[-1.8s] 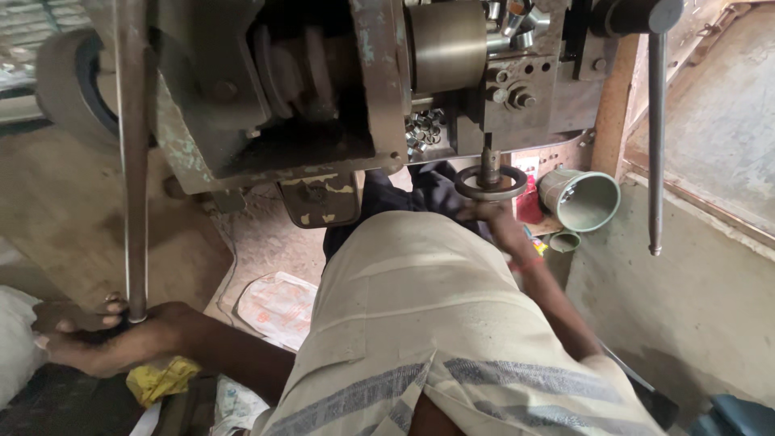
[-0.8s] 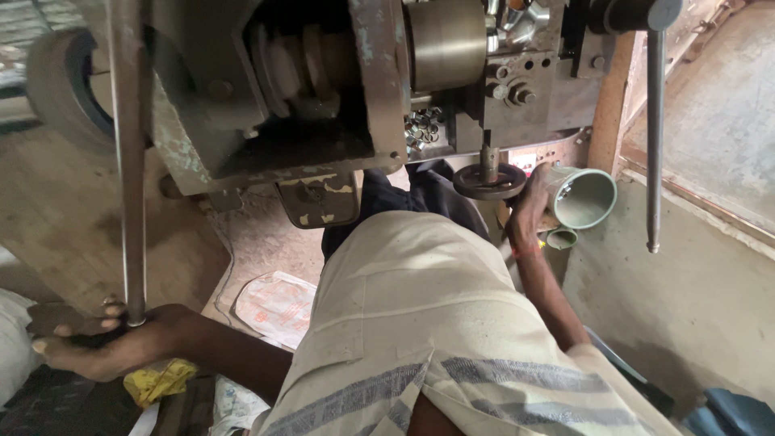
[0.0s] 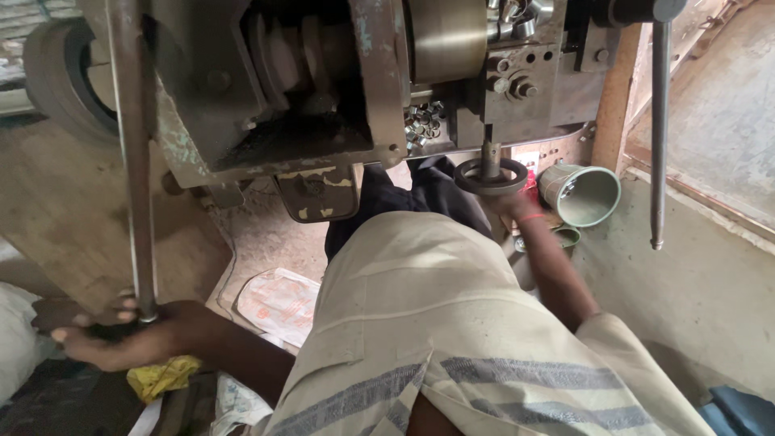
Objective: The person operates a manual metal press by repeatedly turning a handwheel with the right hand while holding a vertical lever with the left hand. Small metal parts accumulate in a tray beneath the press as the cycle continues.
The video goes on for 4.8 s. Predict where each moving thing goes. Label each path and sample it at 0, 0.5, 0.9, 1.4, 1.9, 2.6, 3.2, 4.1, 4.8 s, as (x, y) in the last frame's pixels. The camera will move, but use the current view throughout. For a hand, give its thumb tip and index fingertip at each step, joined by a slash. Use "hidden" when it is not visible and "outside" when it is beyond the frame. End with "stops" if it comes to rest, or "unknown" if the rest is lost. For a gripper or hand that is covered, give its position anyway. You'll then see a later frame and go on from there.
black handwheel: (490, 176) (492, 179) (492, 178) (493, 176) (497, 172) (483, 191) (478, 200) (491, 214) (491, 214)
long steel lever: (136, 162) (134, 163) (130, 159) (131, 156) (131, 147) (153, 162) (198, 190) (230, 223) (241, 224)
bunch of shiny metal rings: (517, 17) (517, 17) (517, 17) (517, 17) (517, 17) (517, 17) (517, 17) (517, 17) outside
left hand: (124, 316)/(85, 340) (56, 356)/(62, 320) (100, 320)/(60, 337) (71, 341)/(58, 309) (109, 306)/(68, 334) (93, 321)/(122, 304) (232, 272)/(206, 259) (274, 278)/(242, 261) (273, 279)/(250, 264)
right hand: (469, 189)/(461, 177) (508, 191)/(500, 175) (532, 174)/(499, 180) (550, 163)/(513, 165) (477, 183)/(480, 182) (484, 185)/(468, 173) (500, 183)/(489, 188) (518, 198)/(522, 188) (566, 32)/outside

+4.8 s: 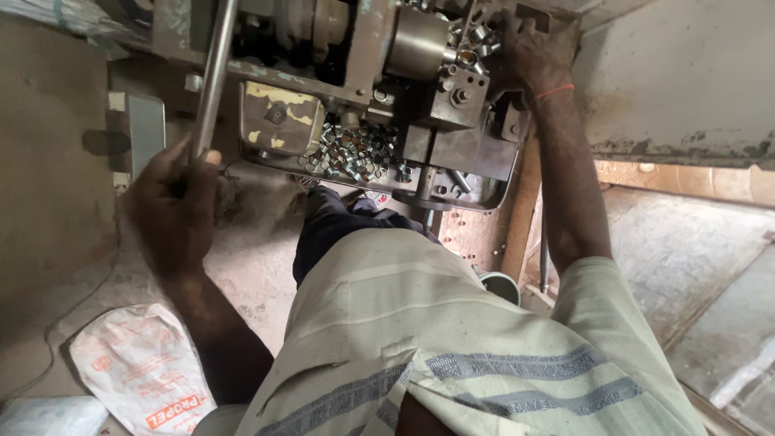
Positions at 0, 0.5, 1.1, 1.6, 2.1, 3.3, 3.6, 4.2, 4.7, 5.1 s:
long steel lever: (214, 79) (217, 77) (220, 66) (217, 59) (218, 62) (216, 64) (210, 52) (208, 31) (206, 18) (205, 21)
left hand: (213, 155)/(190, 136) (213, 149)/(198, 137) (213, 148)/(197, 137) (210, 151)/(194, 134) (210, 149)/(193, 133) (209, 150)/(192, 133) (201, 153)/(182, 140) (194, 150)/(176, 136) (193, 153)/(179, 146) (192, 153)/(181, 150)
right hand: (488, 101)/(510, 12) (485, 67)/(499, 18) (484, 65)/(497, 38) (478, 67)/(480, 38) (472, 67)/(478, 36) (467, 56)/(457, 40) (469, 46)/(460, 37) (499, 44)/(500, 42) (452, 44)/(450, 44) (507, 46)/(511, 44)

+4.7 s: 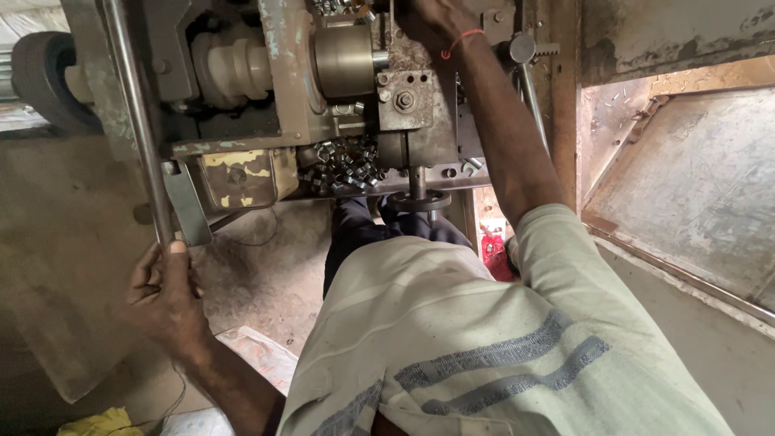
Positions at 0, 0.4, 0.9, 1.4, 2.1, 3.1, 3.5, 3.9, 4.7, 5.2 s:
long steel lever: (140, 124) (142, 126) (146, 127) (138, 155) (125, 165) (112, 157) (129, 159) (145, 150) (119, 172) (112, 189)
short metal rod: (475, 162) (475, 162) (475, 162) (475, 162) (475, 162) hidden hidden hidden hidden (429, 183)
left hand: (176, 245)/(167, 239) (176, 244)/(170, 241) (181, 246)/(174, 242) (173, 257)/(163, 252) (167, 247)/(168, 244) (164, 272)/(155, 244) (186, 267)/(178, 245) (209, 251)/(202, 214) (162, 252)/(141, 231) (142, 271)/(125, 230)
right hand: (408, 13)/(409, 11) outside (453, 53)/(459, 41) (408, 171)/(407, 165) (333, 134)/(330, 106) (320, 109)/(313, 90) (323, 185)/(319, 157) (420, 235)/(427, 231) (434, 153)/(436, 149) (435, 206)/(441, 198)

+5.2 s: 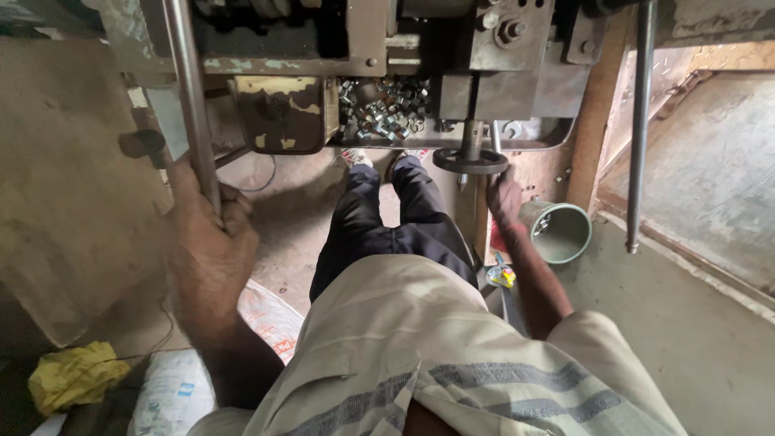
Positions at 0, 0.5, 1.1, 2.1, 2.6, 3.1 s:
long steel lever: (195, 107) (188, 105) (182, 89) (192, 87) (196, 92) (192, 110)
short metal rod: (495, 143) (369, 172) hidden hidden hidden (388, 125)
left hand: (222, 207)/(206, 157) (226, 217)/(204, 162) (225, 217)/(205, 167) (236, 205)/(217, 186) (232, 206)/(215, 190) (227, 212)/(210, 192)
right hand: (491, 169)/(498, 161) (382, 191)/(390, 182) (350, 92)/(355, 102) (371, 90)/(377, 96) (397, 87)/(404, 98) (394, 138)/(384, 162)

